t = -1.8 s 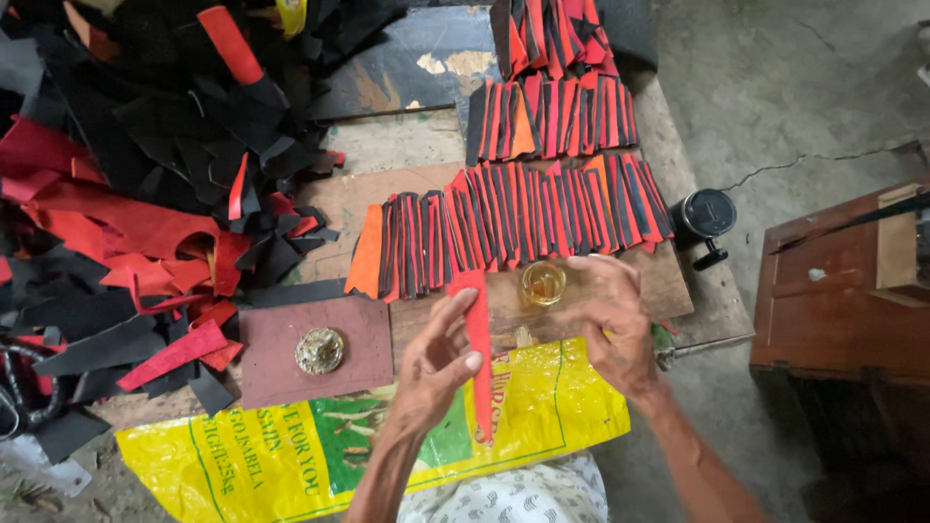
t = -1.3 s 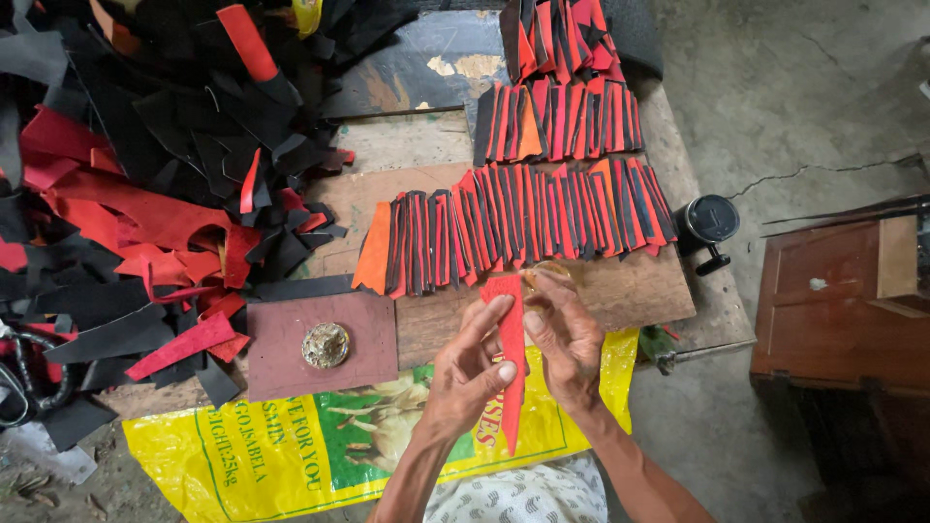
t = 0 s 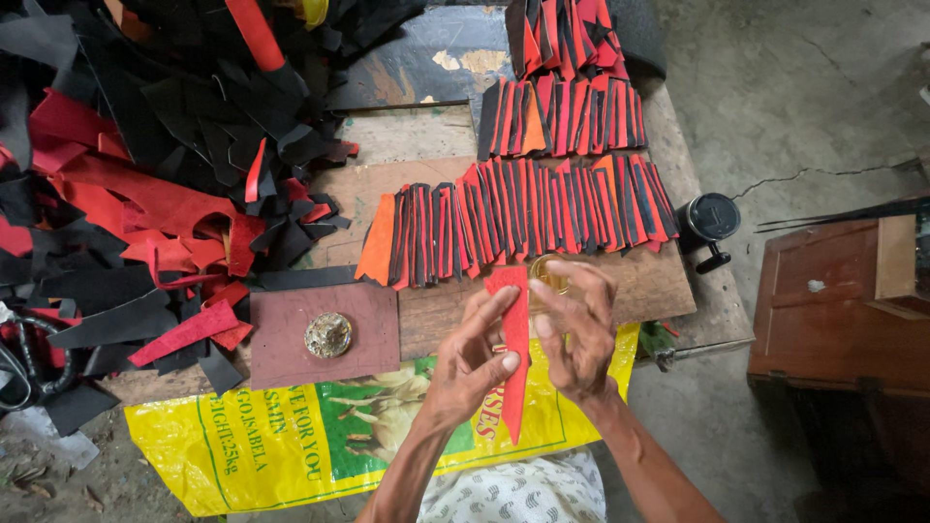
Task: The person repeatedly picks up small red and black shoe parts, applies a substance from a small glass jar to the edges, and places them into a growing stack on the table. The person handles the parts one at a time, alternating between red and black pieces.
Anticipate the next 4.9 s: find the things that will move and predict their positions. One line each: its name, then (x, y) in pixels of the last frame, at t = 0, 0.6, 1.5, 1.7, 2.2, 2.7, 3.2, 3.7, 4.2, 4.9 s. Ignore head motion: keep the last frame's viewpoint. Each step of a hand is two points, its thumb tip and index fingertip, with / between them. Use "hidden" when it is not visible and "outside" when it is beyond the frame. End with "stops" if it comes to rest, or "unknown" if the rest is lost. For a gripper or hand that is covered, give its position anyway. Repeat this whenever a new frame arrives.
red tapered leather strip: (514, 341) (504, 328) (514, 349) (509, 341) (475, 324) (470, 320) (485, 313) (502, 313) (491, 306) (475, 293)
left hand: (517, 359)/(513, 292) (509, 347)/(497, 279) (516, 369)/(510, 295) (512, 360)/(504, 289) (481, 337)/(464, 284) (476, 334)/(462, 286) (493, 342)/(482, 284) (510, 353)/(498, 285) (502, 347)/(486, 278) (503, 345)/(463, 262)
right hand: (540, 317)/(537, 283) (532, 349)/(524, 323) (541, 319)/(531, 263) (535, 334)/(525, 282) (579, 306)/(552, 273) (590, 289)/(566, 276) (577, 315)/(564, 306) (527, 344)/(522, 313) (540, 351)/(514, 332) (539, 353)/(517, 337)

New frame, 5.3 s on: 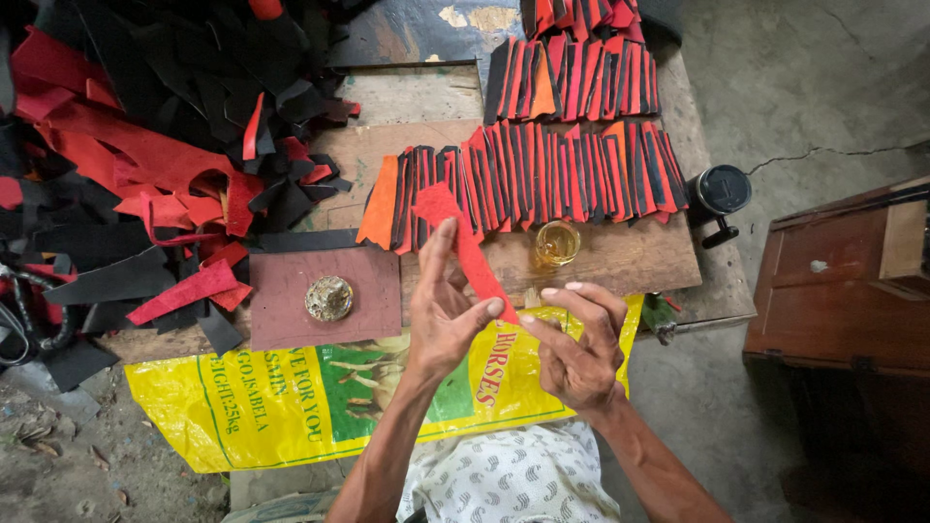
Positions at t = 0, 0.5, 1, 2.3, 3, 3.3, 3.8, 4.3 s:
red tapered leather strip: (466, 253) (477, 255) (474, 155) (511, 83) (506, 83) stops
dark brown-black tapered leather strip: (529, 13) (529, 13) (529, 13) (529, 13) outside (541, 0) outside (435, 178)
left hand: (503, 303)/(451, 218) (504, 315)/(463, 222) (471, 189)/(469, 139) (500, 100)/(519, 70) (555, 26)/(539, 24) (538, 34)/(532, 42) (512, 8)/outside (439, 212)/(437, 177)
right hand: (550, 326)/(526, 323) (531, 322)/(511, 291) (612, 261)/(602, 236) (591, 212)/(584, 190) (607, 194)/(604, 175) (598, 218)/(606, 179) (566, 261)/(594, 197) (566, 275)/(551, 238)

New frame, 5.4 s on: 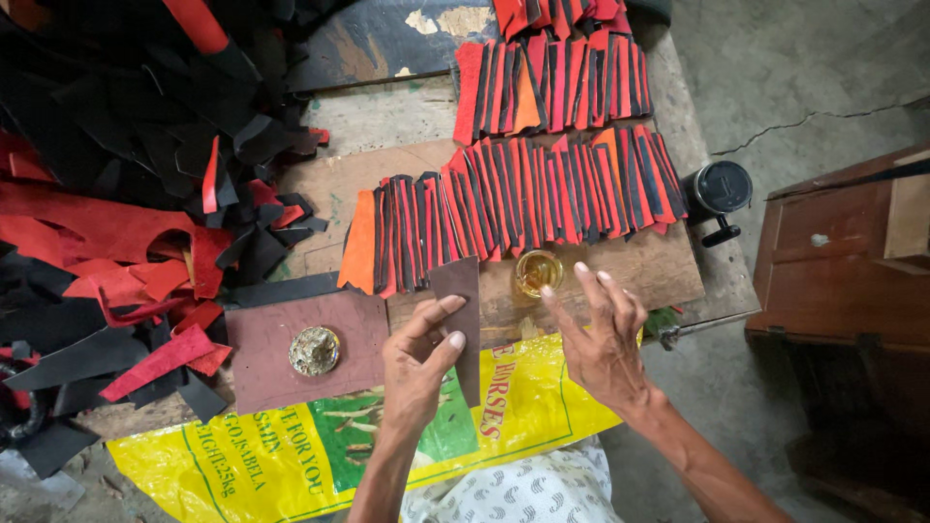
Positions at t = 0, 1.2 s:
dark brown-black tapered leather strip: (461, 320) (508, 342)
left hand: (462, 340)/(461, 302) (514, 356)/(509, 289)
right hand: (569, 326)/(548, 295) (539, 312)/(530, 272)

